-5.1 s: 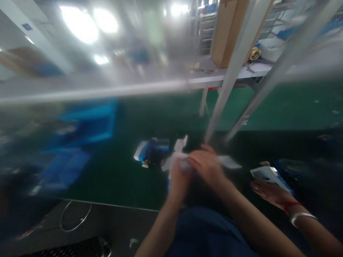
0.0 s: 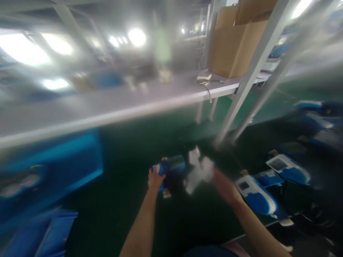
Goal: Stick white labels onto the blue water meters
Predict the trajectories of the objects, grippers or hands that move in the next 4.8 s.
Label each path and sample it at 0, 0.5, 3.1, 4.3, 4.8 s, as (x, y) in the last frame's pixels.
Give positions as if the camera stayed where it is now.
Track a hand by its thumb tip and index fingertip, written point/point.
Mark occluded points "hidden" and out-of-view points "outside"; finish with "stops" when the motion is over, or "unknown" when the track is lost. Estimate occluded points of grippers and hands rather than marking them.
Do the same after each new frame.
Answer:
blue and white water meter: (161, 176) hidden hidden (137, 225) (141, 220)
small blue meter cover: (177, 163) (177, 163) (182, 172) (178, 193) (173, 208)
white label sheet: (206, 169) (205, 179) hidden (201, 190) (201, 190)
right hand: (220, 176)/(214, 169) (220, 182)/(214, 176) (178, 183)/(166, 177) (184, 182)/(182, 191) (179, 195)/(177, 187)

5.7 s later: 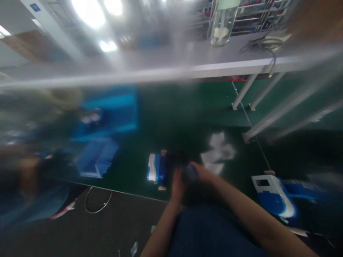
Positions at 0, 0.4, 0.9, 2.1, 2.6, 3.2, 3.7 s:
white label sheet: (214, 168) (214, 168) (211, 168) (211, 173) (182, 163) (172, 173) (177, 174)
left hand: (186, 181)/(181, 169) (182, 181)/(179, 170) (191, 176)/(183, 162) (205, 183)/(203, 177) (182, 164)/(188, 165) (178, 169)/(179, 172) (184, 176)/(185, 171)
right hand: (194, 179)/(190, 165) (187, 187)/(185, 175) (219, 175)/(211, 173) (214, 161)/(210, 159) (197, 170)/(199, 167) (179, 180)/(179, 172) (184, 172)/(185, 168)

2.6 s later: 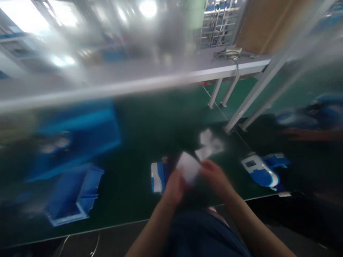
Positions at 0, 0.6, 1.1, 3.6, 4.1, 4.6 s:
white label sheet: (188, 166) (182, 180) (185, 179) hidden hidden hidden
left hand: (185, 168)/(189, 168) (183, 175)/(184, 178) (189, 180)/(188, 174) (198, 188)/(192, 163) (195, 182)/(188, 168) (194, 183)/(185, 171)
right hand: (200, 169)/(201, 166) (187, 185)/(185, 176) (188, 176)/(187, 172) unknown

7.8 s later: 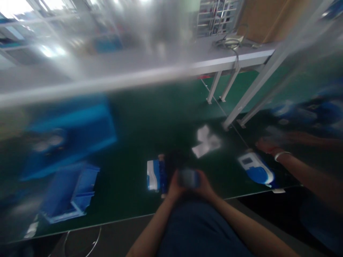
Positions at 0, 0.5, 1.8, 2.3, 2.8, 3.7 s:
small blue meter cover: (189, 178) (188, 169) (180, 187) (178, 175) (180, 174) (183, 173)
white label sheet: (201, 150) (201, 150) (201, 150) (201, 150) (199, 149) (181, 157)
left hand: (189, 188)/(177, 170) (181, 175)/(176, 164) (178, 191)/(177, 180) (178, 180)/(176, 167) (181, 181)/(171, 162) (177, 158)/(178, 155)
right hand: (191, 188)/(195, 171) (192, 180)/(198, 166) (200, 177)/(200, 178) (216, 155)/(214, 151) (194, 156)/(196, 157) (188, 157)/(188, 149)

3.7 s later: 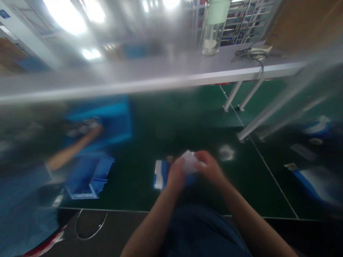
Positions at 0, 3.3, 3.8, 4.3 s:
right hand: (196, 164)/(198, 155) (166, 164)/(167, 164) (175, 150)/(175, 151) (226, 163)/(225, 160)

